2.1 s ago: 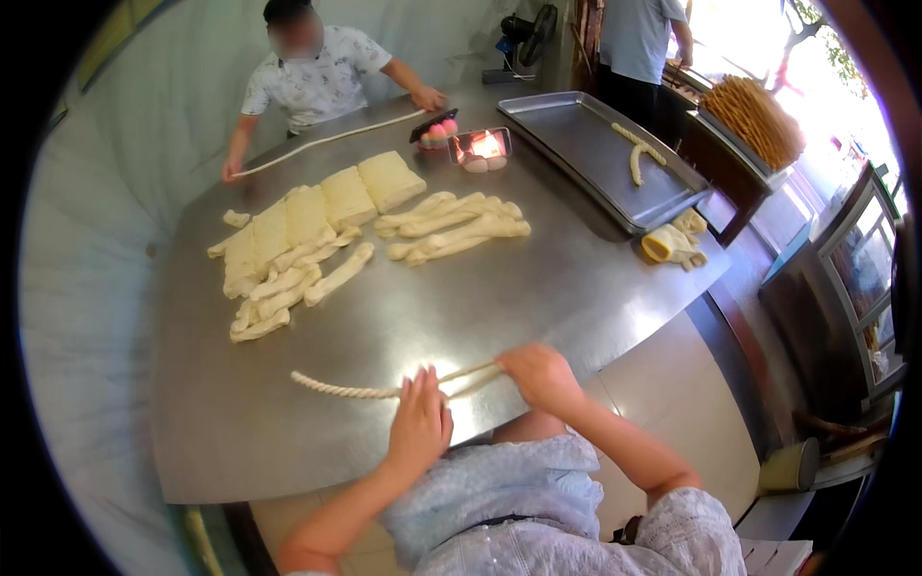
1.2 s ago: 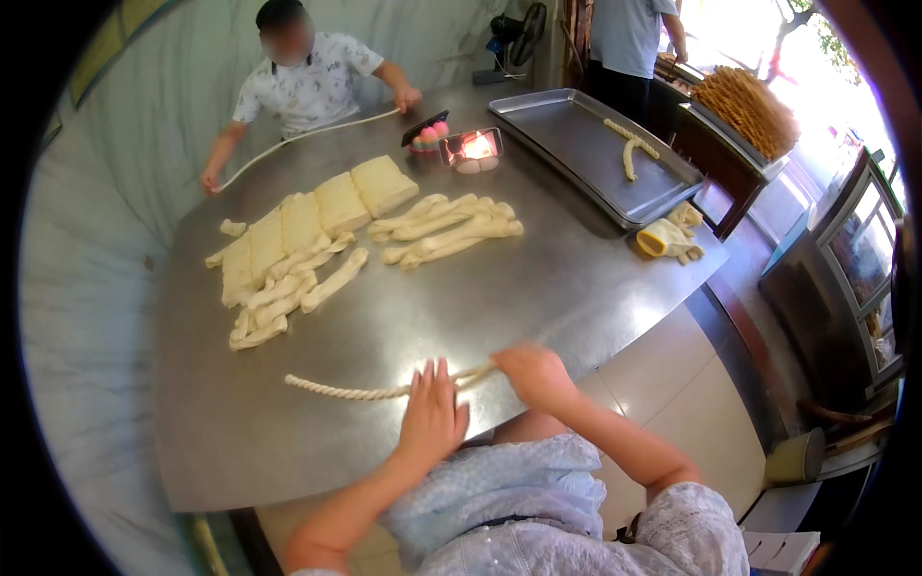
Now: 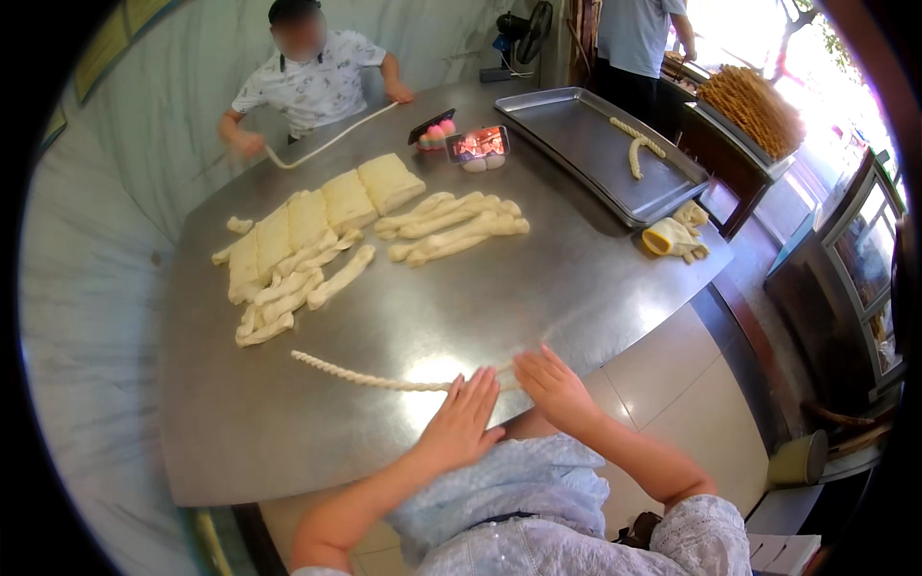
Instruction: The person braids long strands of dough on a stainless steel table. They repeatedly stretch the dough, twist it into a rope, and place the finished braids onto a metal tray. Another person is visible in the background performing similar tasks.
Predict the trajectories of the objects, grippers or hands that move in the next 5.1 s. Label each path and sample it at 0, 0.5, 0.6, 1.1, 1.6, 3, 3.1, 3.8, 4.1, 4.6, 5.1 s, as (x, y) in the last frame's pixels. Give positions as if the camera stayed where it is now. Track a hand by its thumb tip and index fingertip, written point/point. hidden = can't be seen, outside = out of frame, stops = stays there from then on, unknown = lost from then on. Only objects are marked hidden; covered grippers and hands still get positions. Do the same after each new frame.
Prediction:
twisted dough rope: (411, 386) (411, 391) (404, 380) (404, 368) (404, 360) (398, 385) (397, 385) (414, 289) (437, 287) (442, 325) (417, 296)
left hand: (503, 418)/(495, 373) (514, 426)/(503, 379) (510, 373)/(493, 332) (517, 358)/(496, 316) (519, 352)/(502, 306) (305, 400)/(299, 389) (306, 400)/(300, 389) (301, 353)/(295, 343) (320, 332)/(322, 326) (311, 398)/(311, 387) (284, 351)/(272, 348)
right hand: (526, 378)/(518, 363) (531, 382)/(522, 366) (524, 353)/(519, 338) (525, 344)/(520, 330) (524, 342)/(519, 330) (503, 357)/(501, 340) (498, 359)/(496, 341) (577, 320)/(572, 301) (581, 276)/(608, 257) (566, 297)/(562, 280) (566, 266)/(586, 242)

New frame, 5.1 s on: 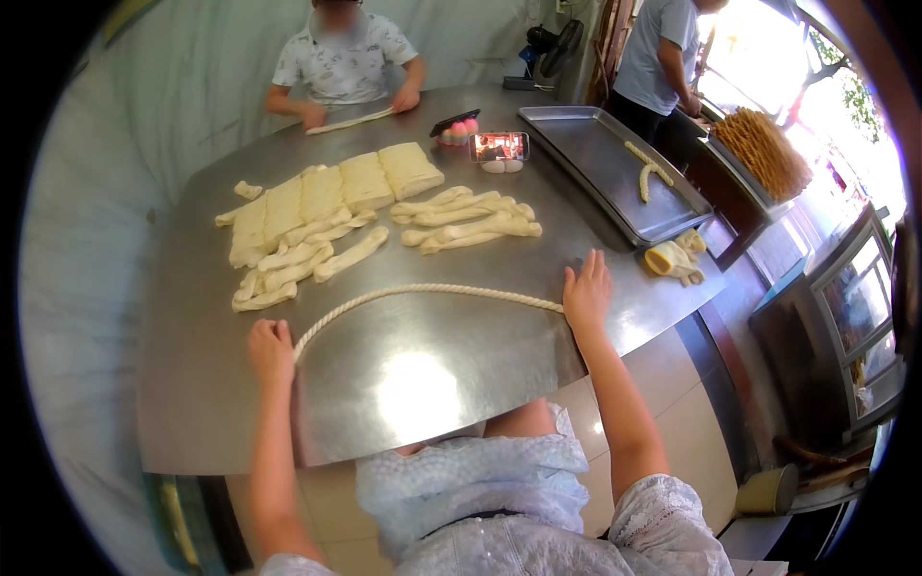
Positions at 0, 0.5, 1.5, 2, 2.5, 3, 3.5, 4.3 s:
twisted dough rope: (425, 287) (398, 322) (390, 379) (391, 373) (397, 376) (387, 274) (399, 279) (373, 235)
left hand: (281, 326)/(268, 322) (252, 367)/(245, 354) (250, 426)/(248, 418) (334, 395)/(325, 386) (326, 389)/(320, 387) (251, 370)/(246, 354) (281, 356)/(262, 341) (176, 387)/(180, 390)
right hand: (568, 276)/(589, 256) (552, 319)/(546, 300) (533, 321)/(529, 307) (466, 362)/(456, 346) (478, 368)/(464, 352) (570, 318)/(567, 295) (546, 279)/(554, 259) (637, 289)/(640, 295)

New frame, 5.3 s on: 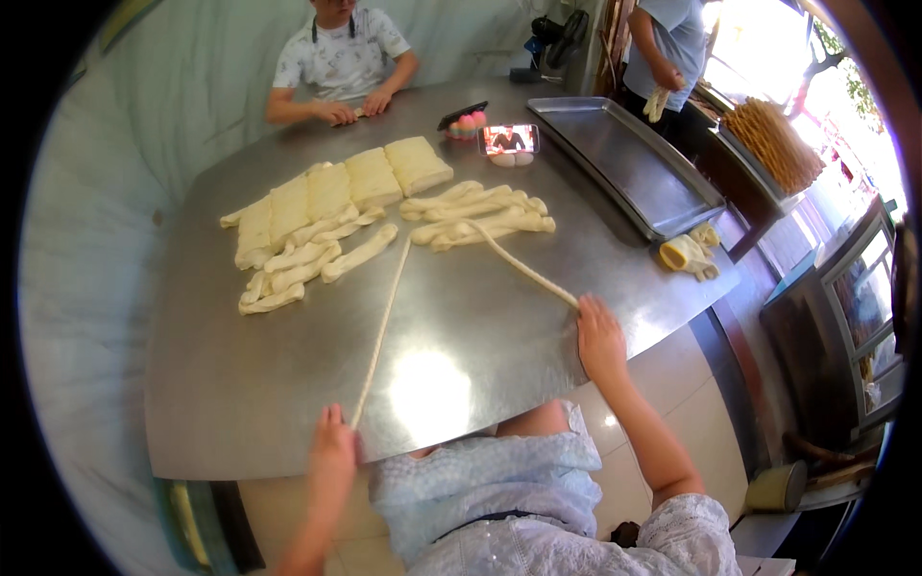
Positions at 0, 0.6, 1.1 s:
twisted dough rope: (436, 226) (445, 219) (455, 223)
left hand: (345, 429)/(337, 407) (254, 344)/(244, 343) (356, 442)/(343, 434)
right hand: (584, 316)/(587, 296) (632, 266)/(643, 255) (601, 319)/(606, 314)

